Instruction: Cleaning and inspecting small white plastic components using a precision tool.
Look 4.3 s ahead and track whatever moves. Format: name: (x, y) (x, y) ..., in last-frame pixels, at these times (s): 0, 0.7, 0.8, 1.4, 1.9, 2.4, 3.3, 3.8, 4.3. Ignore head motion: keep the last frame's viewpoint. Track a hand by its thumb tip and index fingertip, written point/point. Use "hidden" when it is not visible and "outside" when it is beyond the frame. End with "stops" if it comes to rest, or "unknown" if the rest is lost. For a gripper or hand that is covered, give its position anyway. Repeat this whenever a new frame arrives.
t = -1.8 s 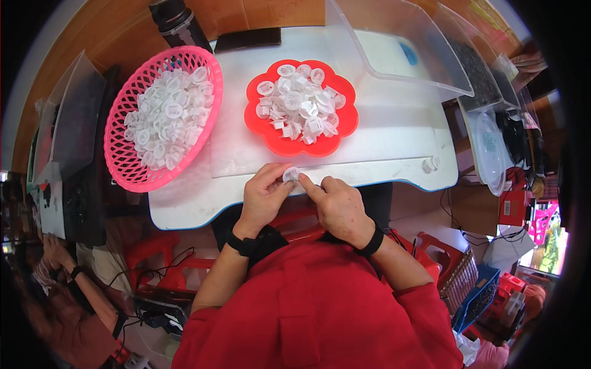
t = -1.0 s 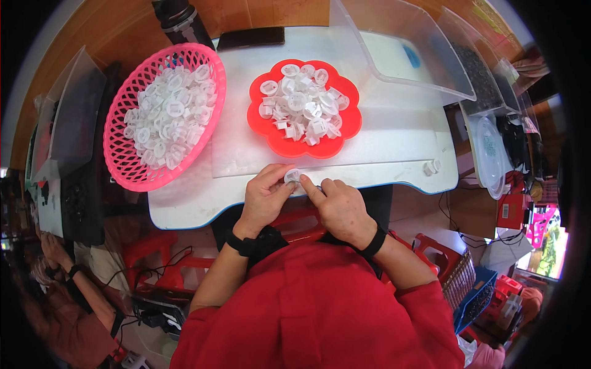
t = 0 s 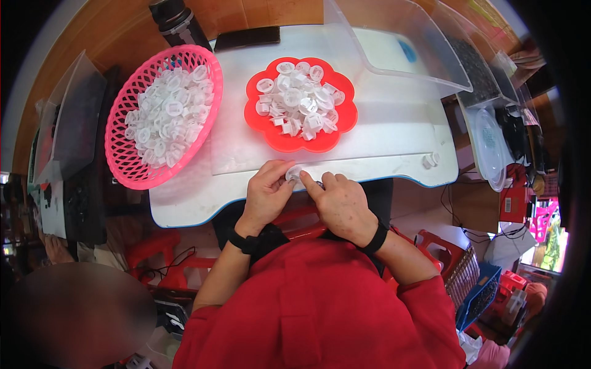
thin metal precision tool: (304, 181) (302, 178) (301, 178) (300, 177) (308, 180) (323, 169) (326, 172) (308, 165) (303, 186)
small white plastic component: (294, 174) (292, 173) (291, 172) (289, 174) (285, 168) (139, 128) hidden hidden hidden
small white plastic component: hidden hidden hidden hidden hidden hidden (280, 131) (295, 178) (287, 170)
left hand: (293, 182)/(296, 163) (292, 180)/(295, 163) (291, 180)/(293, 162) (290, 180)/(291, 164) (285, 175)/(285, 158) (155, 123)/(136, 109) (276, 142)/(276, 125) (291, 182)/(293, 161) (283, 175)/(285, 160)
right hand: (321, 196)/(307, 173) (320, 196)/(307, 172) (321, 198)/(310, 173) (312, 192)/(304, 174) (315, 190)/(306, 183) (330, 178)/(324, 173) (329, 181)/(325, 179) (302, 176)/(298, 168) (311, 196)/(303, 173)

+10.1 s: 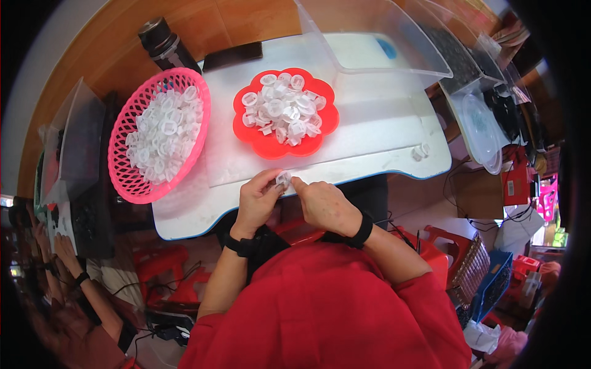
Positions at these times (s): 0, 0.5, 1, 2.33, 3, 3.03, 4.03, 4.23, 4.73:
right hand: (306, 198)/(300, 183) (310, 203)/(299, 181) (312, 205)/(297, 181) (313, 199)/(304, 181) (314, 202)/(302, 179) (314, 203)/(302, 179) (312, 203)/(305, 183) (310, 201)/(309, 189) (321, 203)/(314, 181)

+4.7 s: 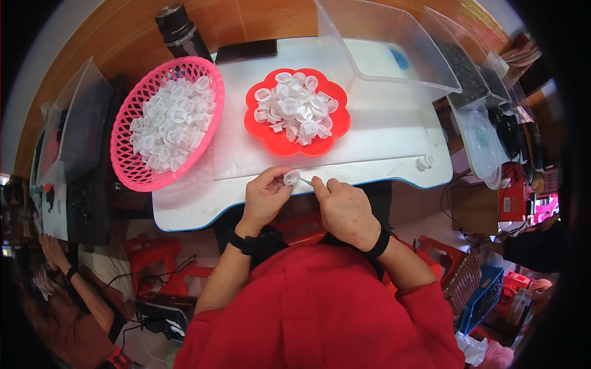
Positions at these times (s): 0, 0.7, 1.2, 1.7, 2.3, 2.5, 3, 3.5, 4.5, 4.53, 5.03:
thin metal precision tool: (308, 183) (298, 182) (328, 168) (330, 167) (314, 141) (311, 156) (309, 168) (304, 189) (304, 185) stops
small white plastic component: hidden hidden hidden (285, 113) (280, 176) (284, 175) (297, 180) (289, 175) stops
red flower-shaped plate: (297, 112) (297, 112) (297, 112) (295, 111) (289, 103) stops
left hand: (291, 185)/(291, 169) (285, 181)/(284, 167) (252, 133)/(242, 102) (282, 122)/(283, 99) (281, 181)/(279, 166) (282, 181)/(285, 162) (295, 186)/(296, 168) (284, 180)/(286, 164) (286, 181)/(288, 167) stops
right hand: (326, 204)/(320, 181) (315, 197)/(310, 182) (332, 180)/(332, 167) (334, 178)/(333, 166) (311, 149)/(313, 153) (304, 162)/(305, 163) (304, 180)/(298, 178) (309, 200)/(304, 177) (314, 198)/(303, 178) stops

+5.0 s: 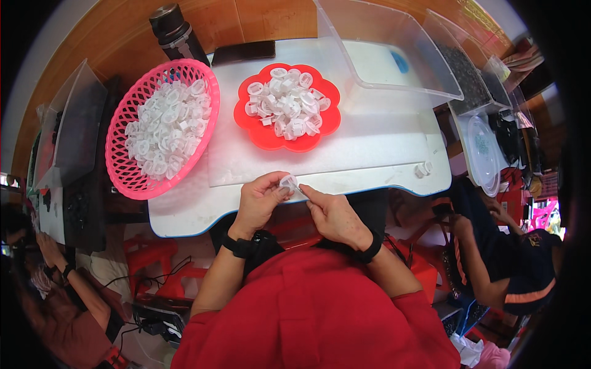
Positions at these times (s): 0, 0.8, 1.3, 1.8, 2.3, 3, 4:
right hand: (313, 205)/(304, 186) (313, 203)/(304, 183) (306, 205)/(299, 187) (301, 207)/(297, 188) (312, 211)/(301, 187) (319, 207)/(303, 185) (322, 205)/(310, 183)

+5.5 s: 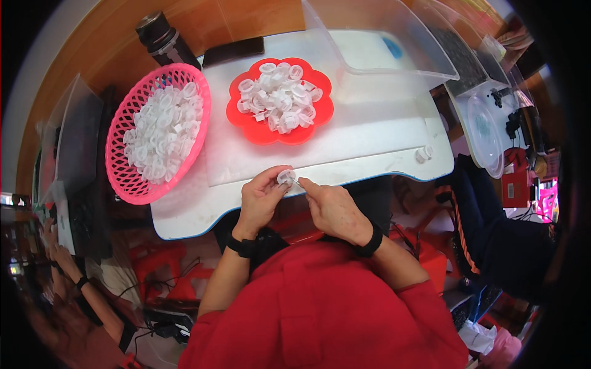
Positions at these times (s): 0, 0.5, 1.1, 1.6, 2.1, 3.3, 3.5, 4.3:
thin metal precision tool: (298, 183) (295, 182) (318, 163) (322, 164) (304, 172) (299, 180) stops
small white plastic component: hidden hidden hidden (279, 131) (292, 180) (288, 174) stops
left hand: (288, 185)/(288, 168) (282, 183)/(280, 165) (279, 138)/(275, 115) (288, 138)/(281, 122) (290, 187)/(294, 166) (283, 178)/(286, 163) stops
right hand: (312, 198)/(304, 180) (306, 191)/(297, 180) (325, 175)/(320, 165) (326, 174)/(321, 169) (299, 184)/(297, 180) (309, 197)/(298, 172) (310, 193)/(298, 168) (308, 191)/(297, 168)

